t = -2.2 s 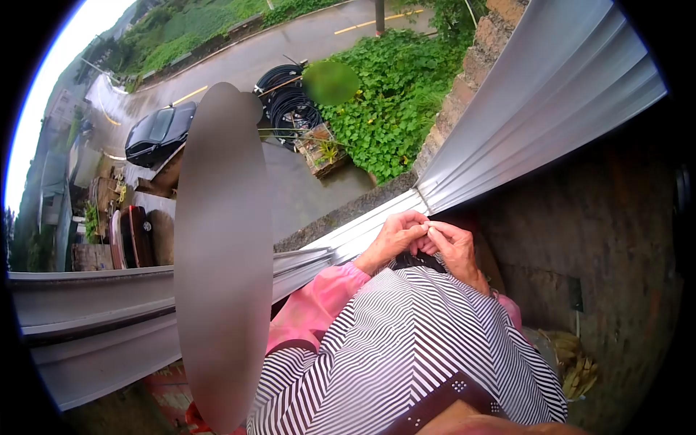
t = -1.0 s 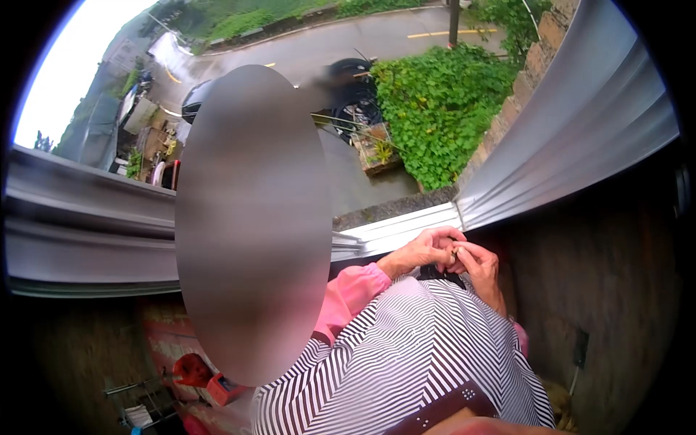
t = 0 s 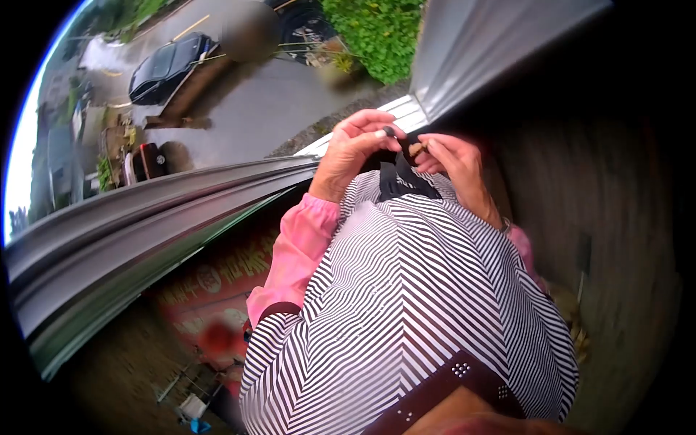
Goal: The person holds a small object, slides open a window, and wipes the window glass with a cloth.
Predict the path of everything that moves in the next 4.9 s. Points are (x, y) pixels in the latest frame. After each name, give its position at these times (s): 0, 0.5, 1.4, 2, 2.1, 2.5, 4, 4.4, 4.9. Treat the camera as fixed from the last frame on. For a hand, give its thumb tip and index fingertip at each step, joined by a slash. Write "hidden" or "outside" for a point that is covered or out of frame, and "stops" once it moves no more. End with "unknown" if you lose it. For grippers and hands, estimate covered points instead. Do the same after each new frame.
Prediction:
small dark snack piece: (389, 132) (394, 135) (395, 144) (402, 142) (402, 142) (396, 138) (382, 136) hidden hidden
small tan shell scrap: (415, 148) (413, 152) (408, 144) (408, 150) (408, 151) (408, 155) (380, 149) (385, 51) outside
left hand: (383, 133)/(392, 117) (395, 144)/(398, 119) (399, 153)/(399, 122) (409, 147)/(408, 140) (407, 144)/(407, 140) (397, 136)/(402, 130) (378, 130)/(389, 131) (338, 123)/(343, 123) outside
right hand: (431, 141)/(419, 141) (430, 144)/(416, 142) (424, 141)/(413, 135) (419, 145)/(406, 148) (418, 146)/(406, 149) (415, 152)/(404, 155) (396, 153)/(393, 132) (420, 153)/(421, 136) (425, 155)/(427, 140)

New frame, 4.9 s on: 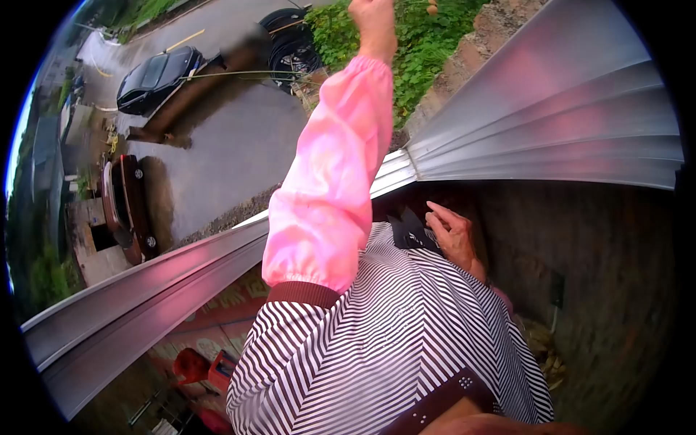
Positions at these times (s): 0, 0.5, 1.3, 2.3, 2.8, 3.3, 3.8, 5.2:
aluminum-framed sliding window panel: (152, 310) (152, 310) (152, 310) (152, 310) (152, 310) (152, 310) (152, 310) (99, 248)
left hand: outside (371, 178)/(376, 179) (366, 204)/(368, 204) (356, 215)/(360, 215) (351, 216)/(356, 215) (350, 217)/(355, 217) (346, 218)/(350, 218) (314, 232)/(288, 225)
right hand: (429, 217)/(431, 203) (429, 223)/(430, 209) (420, 223)/(417, 211) (411, 229)/(406, 218) (415, 236)/(409, 224) (414, 242)/(409, 227) (415, 242)/(410, 226) (308, 209)/(287, 166)

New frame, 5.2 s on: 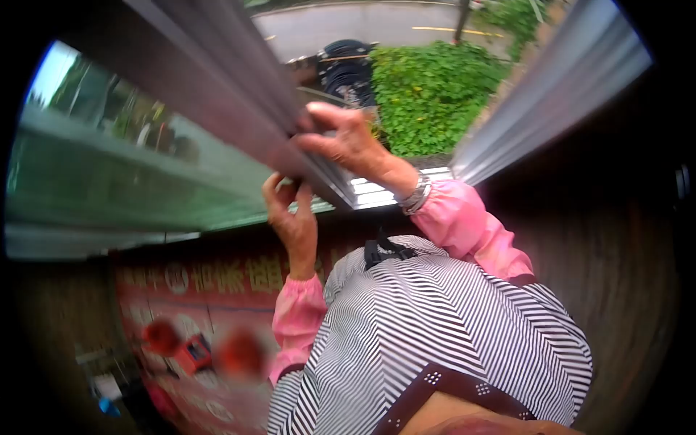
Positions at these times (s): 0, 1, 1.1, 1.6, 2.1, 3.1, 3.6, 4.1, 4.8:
aluminum-framed sliding window panel: (141, 152) (202, 99) (211, 95) (294, 85) (295, 95) (330, 104) (337, 105) (308, 104) (317, 104)
left hand: (303, 183)/(286, 171) (366, 188)/(351, 158) (379, 190)/(365, 155) (430, 187)/(427, 147) (407, 189)/(408, 172) (130, 222)/(132, 220) (137, 195)/(137, 198) (141, 200)/(149, 197) (144, 195)/(148, 194)
right hand: (298, 144)/(295, 119) (378, 125)/(373, 99) (396, 120)/(391, 97) (485, 130)/(484, 114) (488, 169)/(486, 157) (417, 191)/(413, 180) (434, 193)/(431, 185) (439, 197)/(435, 187) (439, 197)/(437, 187)

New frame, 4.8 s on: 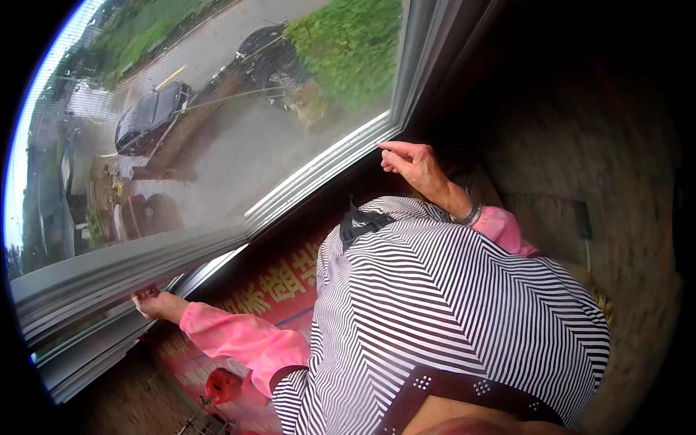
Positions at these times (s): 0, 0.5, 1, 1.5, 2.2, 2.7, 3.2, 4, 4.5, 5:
aluminum-framed sliding window panel: (234, 120) (204, 107) (210, 102) (218, 80) stops
left hand: (130, 289)/(133, 285) (128, 292)/(132, 297) (138, 300)/(140, 295) (305, 284)/(306, 282) (226, 330)/(230, 328) outside outside outside outside outside
right hand: (387, 156)/(381, 145) (382, 155)/(375, 147) (376, 161)/(369, 154) (346, 181)/(337, 178) (289, 282)/(284, 274) (245, 341)/(243, 332) (209, 319)/(210, 312) (208, 316)/(211, 312) (209, 359)/(212, 353) (214, 390)/(216, 384)

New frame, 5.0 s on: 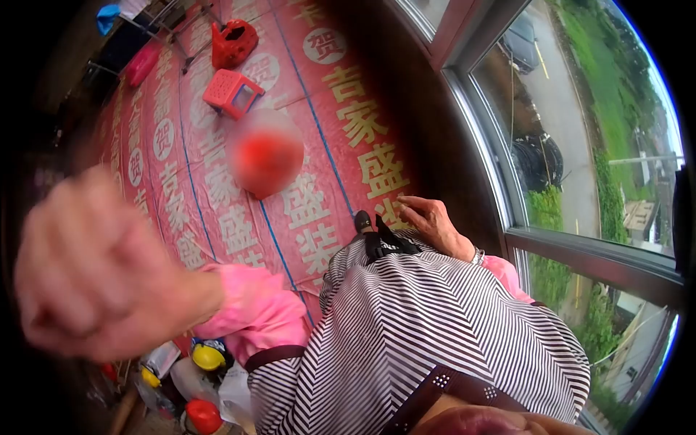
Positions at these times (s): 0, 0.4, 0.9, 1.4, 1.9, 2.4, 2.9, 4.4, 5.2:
right hand: (406, 210)/(401, 201) (417, 183)/(414, 175) (442, 88)/(438, 86) (400, 38)/(397, 40) outside outside outside outside outside

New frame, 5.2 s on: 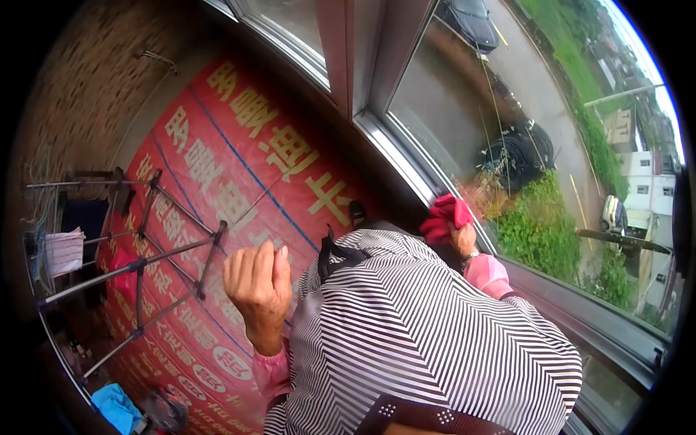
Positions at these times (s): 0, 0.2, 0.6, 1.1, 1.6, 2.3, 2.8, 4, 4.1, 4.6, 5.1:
red cloth: (445, 217) (423, 189) (334, 160) (295, 167) (274, 161) (274, 163) (281, 168) (296, 175) (295, 175) (291, 182) (293, 173)
left hand: (282, 249)/(271, 245) (303, 218)/(293, 211) (312, 171)/(299, 161) (279, 168)/(281, 153) (264, 169)/(266, 154) (261, 175)/(262, 161) (267, 176)/(269, 162) (276, 188)/(277, 179) (274, 190)/(276, 181) (272, 193)/(273, 185) (277, 184)/(279, 177)
right hand: (445, 223)/(457, 226) (425, 198)/(436, 204) (329, 177)/(331, 183) (325, 156)/(323, 163) (367, 123)/(366, 119) (368, 148)/(369, 150) (370, 130)/(368, 124) (382, 132)/(383, 134) (379, 131)/(380, 133) (375, 133)/(376, 135) (373, 166)/(374, 167)

